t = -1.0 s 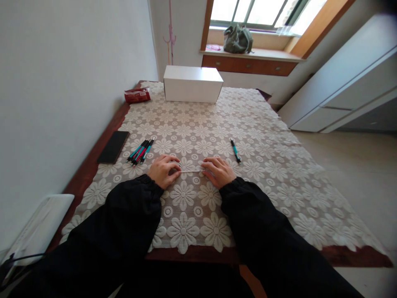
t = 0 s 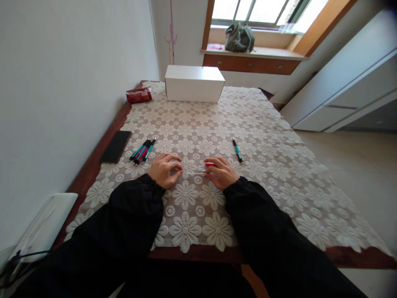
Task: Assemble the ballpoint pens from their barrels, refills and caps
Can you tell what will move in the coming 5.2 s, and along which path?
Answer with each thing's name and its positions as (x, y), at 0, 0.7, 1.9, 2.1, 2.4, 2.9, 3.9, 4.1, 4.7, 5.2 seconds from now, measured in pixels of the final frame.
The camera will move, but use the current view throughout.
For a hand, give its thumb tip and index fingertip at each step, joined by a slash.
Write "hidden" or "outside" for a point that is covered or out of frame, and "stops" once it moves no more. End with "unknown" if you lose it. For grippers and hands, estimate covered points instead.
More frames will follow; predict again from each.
left hand: (181, 171)/(181, 172) (182, 171)/(182, 172) (180, 171)/(181, 171) (173, 168)/(180, 167) (172, 169)/(177, 163) (176, 167)/(178, 165) (176, 167)/(179, 165) (176, 167)/(179, 165) (180, 169)/(181, 168) (180, 171)/(181, 171)
right hand: (206, 174)/(205, 174) (205, 174)/(205, 175) (205, 175)/(205, 175) (209, 171)/(207, 170) (215, 165)/(211, 162) (210, 167)/(208, 168) (210, 169)/(208, 169) (209, 167)/(208, 167) (208, 169)/(205, 170) (208, 170)/(205, 171)

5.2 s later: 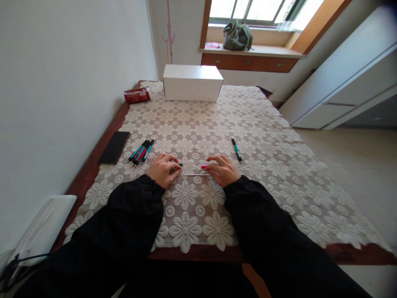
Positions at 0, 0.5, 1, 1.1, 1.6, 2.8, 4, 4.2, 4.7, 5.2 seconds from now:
left hand: (179, 171)/(180, 171) (180, 170)/(180, 170) (180, 169)/(180, 169) (180, 169)/(180, 169) (186, 175)/(184, 174) (183, 175)/(182, 176) (172, 169)/(177, 165) stops

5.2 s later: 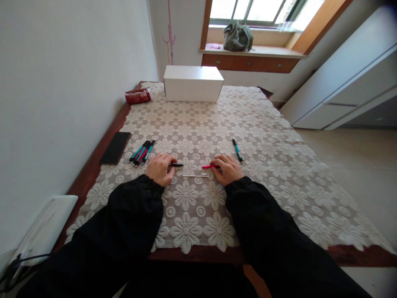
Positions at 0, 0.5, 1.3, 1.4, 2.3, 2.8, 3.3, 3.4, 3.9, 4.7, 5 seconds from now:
right hand: (212, 167)/(210, 166) (212, 167)/(210, 166) (211, 167)/(210, 166) (212, 167)/(210, 166) (212, 168)/(209, 167) (212, 168)/(210, 166) (211, 168)/(210, 167) (211, 168)/(210, 167) (210, 170)/(207, 171) (207, 176)/(206, 176) (207, 174)/(205, 175)

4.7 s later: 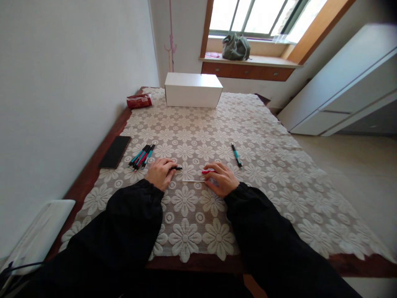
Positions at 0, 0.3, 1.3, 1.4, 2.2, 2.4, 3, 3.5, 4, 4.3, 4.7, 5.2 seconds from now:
thin white pen refill: (195, 180) (195, 182) (194, 175) (194, 175) (194, 175) (194, 175) (194, 175) (195, 176) (193, 173) stops
left hand: (174, 170)/(177, 168) (174, 169)/(177, 167) (179, 175)/(179, 175) (179, 175)/(179, 175) (179, 174)/(180, 174) (179, 173)/(179, 174) (179, 174)/(180, 175) (183, 176)/(183, 177) (178, 168)/(181, 167) (176, 171)/(179, 167) (176, 171)/(178, 170) (178, 172)/(181, 171)
right hand: (206, 181)/(205, 181) (207, 179)/(204, 180) (208, 174)/(206, 176) stops

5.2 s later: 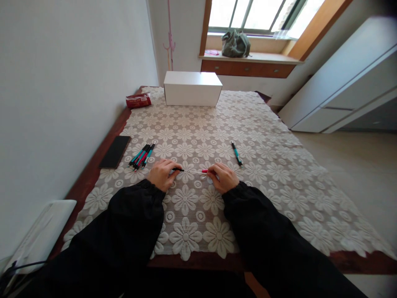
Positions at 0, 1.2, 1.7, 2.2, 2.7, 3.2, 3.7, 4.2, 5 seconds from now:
black pen section: (179, 170) (183, 174) (183, 173) (181, 170) (182, 173) stops
left hand: (178, 171)/(181, 170) (184, 176)/(186, 174) (184, 175)/(188, 173) (182, 173)/(186, 170) (183, 175)/(186, 173) (184, 177)/(188, 174) (185, 178)/(189, 176) (185, 180)/(189, 179) (183, 178)/(187, 176)
right hand: (208, 172)/(208, 175) (205, 175)/(205, 176) (207, 175)/(203, 173) (205, 177)/(204, 179) (207, 175)/(205, 176) (206, 176)/(203, 175) (203, 178)/(202, 179) stops

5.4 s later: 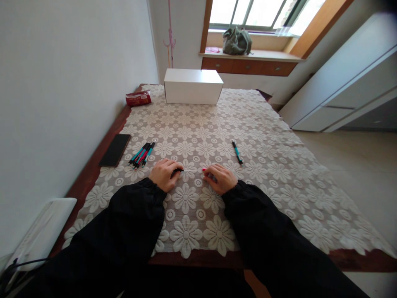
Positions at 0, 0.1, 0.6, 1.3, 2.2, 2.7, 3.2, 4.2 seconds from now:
red pen barrel: (206, 171) (206, 171) (208, 171) (207, 176) (202, 179) (198, 181) (198, 184) (209, 171)
left hand: (179, 173)/(182, 171) (179, 173)/(182, 170) (181, 174)/(184, 172) (186, 176)/(187, 175) (192, 183)/(194, 183) (192, 182)/(193, 184) (194, 184)/(194, 183) (181, 172)/(183, 171)
right hand: (205, 176)/(205, 177) (208, 173)/(206, 175) (207, 172)/(206, 171) (205, 177)/(205, 178) (199, 184)/(192, 177) (198, 183)/(193, 178) (195, 186)/(194, 183) (208, 172)/(204, 171)

